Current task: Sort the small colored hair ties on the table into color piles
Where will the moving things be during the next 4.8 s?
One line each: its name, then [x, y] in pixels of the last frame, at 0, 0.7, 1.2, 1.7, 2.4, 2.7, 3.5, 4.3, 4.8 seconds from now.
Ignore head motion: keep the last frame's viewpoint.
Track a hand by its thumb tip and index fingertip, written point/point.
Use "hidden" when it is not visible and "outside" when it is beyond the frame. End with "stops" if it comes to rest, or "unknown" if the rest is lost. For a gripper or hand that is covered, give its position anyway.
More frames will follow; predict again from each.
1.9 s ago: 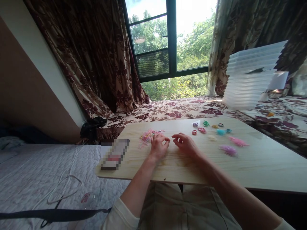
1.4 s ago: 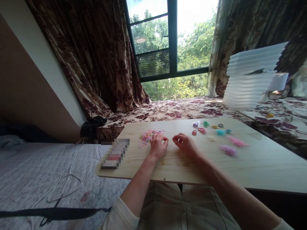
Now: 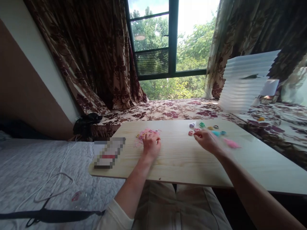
left hand: [157, 140]/[160, 141] [141, 140]/[143, 141] [141, 143]/[145, 142] [142, 142]/[144, 143] [142, 141]/[143, 143] [143, 142]/[145, 144] [155, 138]/[156, 139] [157, 141]/[159, 135] [157, 139]/[159, 139]
right hand: [195, 135]/[193, 137] [176, 140]/[174, 140] [176, 139]/[174, 140] [176, 139]/[174, 140] [163, 141]/[161, 144] [161, 140]/[159, 142] [162, 140]/[158, 142] [160, 140]/[158, 141] [162, 136]/[160, 139]

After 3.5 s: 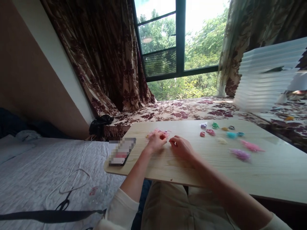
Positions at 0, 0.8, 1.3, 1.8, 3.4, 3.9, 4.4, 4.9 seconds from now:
small translucent hair tie: [166, 137] [169, 141] [172, 139] [187, 132] hidden hidden hidden hidden
left hand: [165, 139]/[167, 140] [167, 142]/[169, 136] [168, 140]/[169, 140] [167, 140]/[168, 142] [157, 139]/[158, 140] [154, 142]/[156, 142] [158, 142]/[157, 144] [158, 141]/[158, 144]
right hand: [172, 141]/[169, 143] [171, 140]/[168, 142] [173, 137]/[171, 140] [189, 132]/[187, 133] [249, 151]/[245, 149] [174, 144]/[171, 146] [171, 142]/[168, 144] [171, 143]/[168, 144]

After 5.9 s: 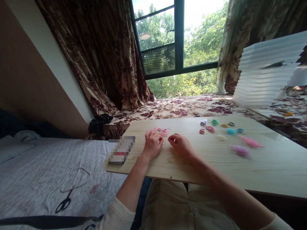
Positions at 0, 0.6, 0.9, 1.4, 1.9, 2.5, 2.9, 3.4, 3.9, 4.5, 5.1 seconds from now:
small pale yellow hair tie: [168, 139] [173, 138] [199, 132] [224, 135] hidden hidden hidden hidden hidden hidden hidden
small pale yellow hair tie: hidden hidden hidden hidden hidden hidden hidden hidden [172, 141] [176, 140] [209, 129]
left hand: [163, 139]/[164, 141] [164, 140]/[165, 141] [163, 140]/[165, 141] [162, 140]/[163, 141] [161, 140]/[163, 142] [164, 139]/[165, 142] [164, 138]/[166, 140] [169, 141]/[169, 142] [171, 141]/[172, 142] [173, 142]/[172, 142] [169, 139]/[170, 141]
right hand: [170, 139]/[167, 141] [175, 137]/[173, 140] [201, 133]/[198, 135] [225, 135]/[223, 137] [184, 138]/[180, 140] [179, 140]/[176, 141] [179, 140]/[176, 141] [179, 139]/[176, 141] [178, 140]/[174, 139] [178, 139]/[176, 142] [208, 130]/[207, 132]

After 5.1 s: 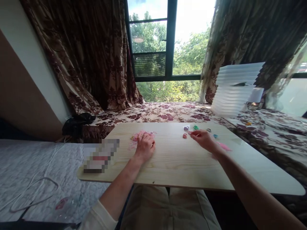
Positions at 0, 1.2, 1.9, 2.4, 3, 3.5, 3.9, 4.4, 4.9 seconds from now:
small mustard yellow hair tie: hidden hidden hidden hidden hidden [151, 138] [157, 141] stops
left hand: [154, 142]/[154, 145] [152, 141]/[153, 144] [142, 140]/[145, 139] [143, 141]/[147, 139] [144, 140]/[147, 140] [150, 138]/[152, 138] [157, 140]/[157, 139] stops
right hand: [190, 135]/[189, 136] [200, 140]/[198, 138] [163, 143]/[160, 145] [163, 144]/[160, 145] [163, 144]/[160, 145] [163, 142]/[160, 144] [160, 142]/[159, 139] [159, 142]/[158, 141] [161, 141]/[159, 143]

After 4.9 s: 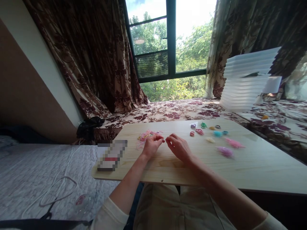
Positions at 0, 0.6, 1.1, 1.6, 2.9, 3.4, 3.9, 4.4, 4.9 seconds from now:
small mustard yellow hair tie: [166, 141] [211, 128] [212, 128] hidden [212, 128] stops
right hand: [168, 140]/[166, 142] [214, 128]/[212, 129] [219, 132]/[216, 132] unknown

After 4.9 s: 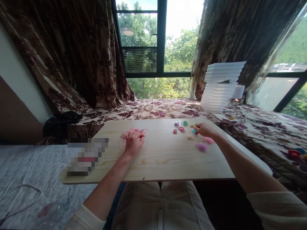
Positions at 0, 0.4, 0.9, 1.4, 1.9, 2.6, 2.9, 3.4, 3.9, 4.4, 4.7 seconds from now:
left hand: [142, 136]/[145, 137] [142, 136]/[145, 138] [142, 136]/[145, 138] [141, 136]/[144, 137] [120, 139]/[123, 140] [117, 142]/[118, 146] [119, 144]/[122, 146] [125, 140]/[127, 144] [125, 140]/[127, 144] [138, 139]/[140, 140] [146, 140]/[148, 140]
right hand: [195, 128]/[196, 134] [195, 129]/[196, 135] [195, 130]/[196, 136] [194, 128]/[192, 131] [160, 139]/[158, 141] [156, 141]/[153, 142] [155, 141]/[153, 142] [156, 141]/[153, 142] [156, 141]/[153, 143] [156, 141]/[153, 142] [155, 141]/[153, 139]

